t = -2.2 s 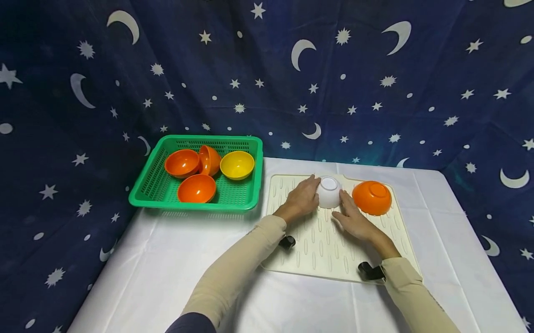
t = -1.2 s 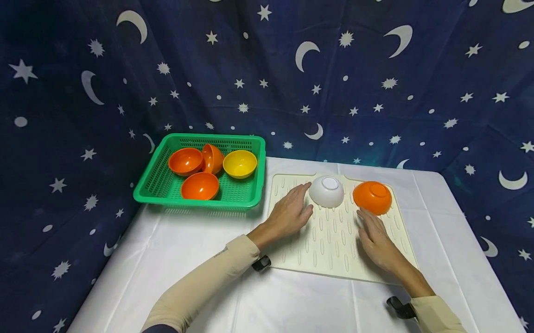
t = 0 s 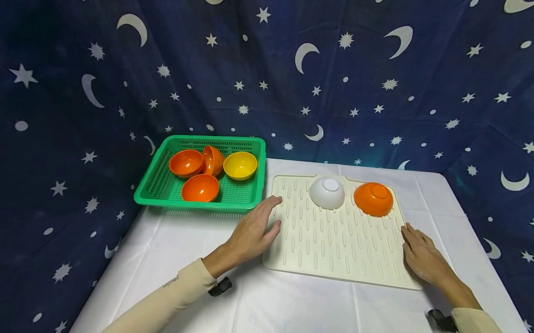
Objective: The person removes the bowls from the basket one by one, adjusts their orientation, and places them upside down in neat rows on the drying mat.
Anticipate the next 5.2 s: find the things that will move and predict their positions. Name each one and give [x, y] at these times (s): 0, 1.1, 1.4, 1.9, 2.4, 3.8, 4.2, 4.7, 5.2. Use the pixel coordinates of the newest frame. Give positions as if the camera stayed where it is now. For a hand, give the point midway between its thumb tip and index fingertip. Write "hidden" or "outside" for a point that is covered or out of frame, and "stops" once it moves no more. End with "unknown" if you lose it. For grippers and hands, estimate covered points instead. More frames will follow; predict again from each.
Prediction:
orange plastic bowl: [200, 189] [200, 189] [202, 188] [205, 187] [203, 187] [202, 185] [204, 184] [208, 180] [212, 179]
left hand: [282, 211] [243, 186] [227, 175] [208, 184] [200, 189] [203, 184] [205, 183] [206, 178] [212, 179]

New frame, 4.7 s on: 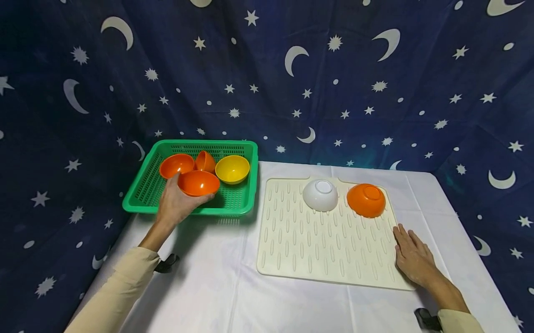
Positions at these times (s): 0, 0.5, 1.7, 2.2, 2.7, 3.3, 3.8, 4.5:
orange plastic bowl: [199, 185] [203, 183] [227, 191] [252, 207] [263, 215] [285, 232] [291, 242] [294, 235]
left hand: [197, 183] [203, 183] [226, 193] [249, 209] [259, 217] [285, 236] [292, 246] [292, 239]
right hand: [399, 237] [399, 236] [398, 236] [398, 235] [400, 233] [323, 234] [313, 234] [309, 229]

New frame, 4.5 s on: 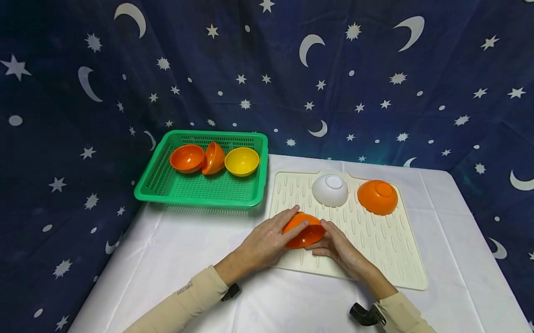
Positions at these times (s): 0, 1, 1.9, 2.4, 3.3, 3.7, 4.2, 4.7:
orange plastic bowl: [304, 230] [303, 214] [298, 210] [297, 203] [293, 192] [293, 190] stops
left hand: [302, 234] [290, 211] [292, 212] [289, 204] [286, 195] [286, 192] stops
right hand: [319, 225] [322, 221] [316, 212] [308, 204] [302, 198] [302, 202] [301, 195] [301, 196]

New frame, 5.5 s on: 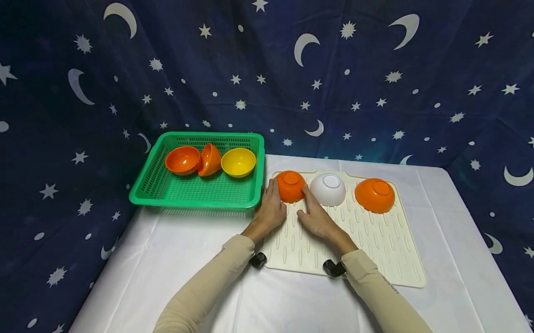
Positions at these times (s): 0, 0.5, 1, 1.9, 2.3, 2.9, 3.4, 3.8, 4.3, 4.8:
left hand: [280, 191] [286, 206] [293, 221] [283, 249] [280, 246] [277, 242] [246, 202] [230, 188] [204, 171] [180, 165]
right hand: [304, 198] [303, 205] [308, 219] [374, 238] [401, 231] [411, 227] stops

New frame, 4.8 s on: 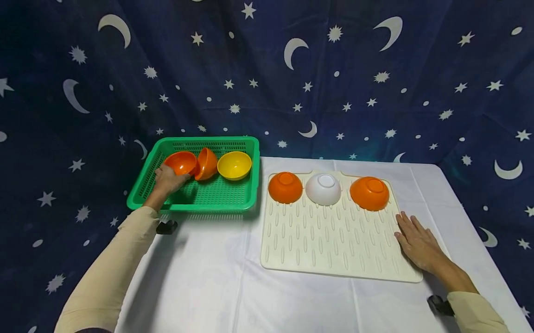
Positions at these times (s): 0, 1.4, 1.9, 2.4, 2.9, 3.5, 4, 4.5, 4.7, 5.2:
orange plastic bowl: [180, 165] [182, 167] [180, 169] [180, 167] [180, 168] [194, 171] [215, 170] [232, 180] [236, 182] [246, 189]
left hand: [177, 169] [177, 165] [178, 167] [177, 162] [179, 164] [195, 167] [218, 167] [235, 178] [239, 180] [248, 187]

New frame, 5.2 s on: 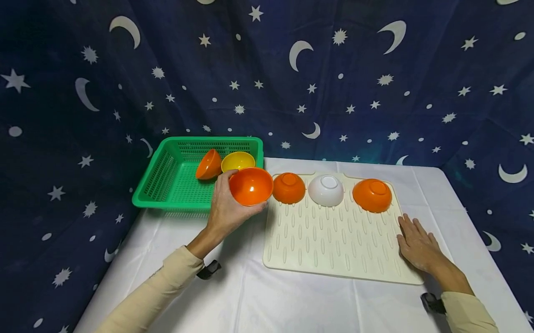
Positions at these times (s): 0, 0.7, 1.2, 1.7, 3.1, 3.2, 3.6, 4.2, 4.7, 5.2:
orange plastic bowl: [250, 187] [264, 194] [276, 200] [288, 207] [315, 222] [317, 223] [322, 223] [330, 231] [328, 227] [326, 224]
left hand: [252, 186] [266, 193] [277, 200] [290, 207] [316, 223] [319, 223] [323, 225] [330, 233] [326, 230] [315, 212]

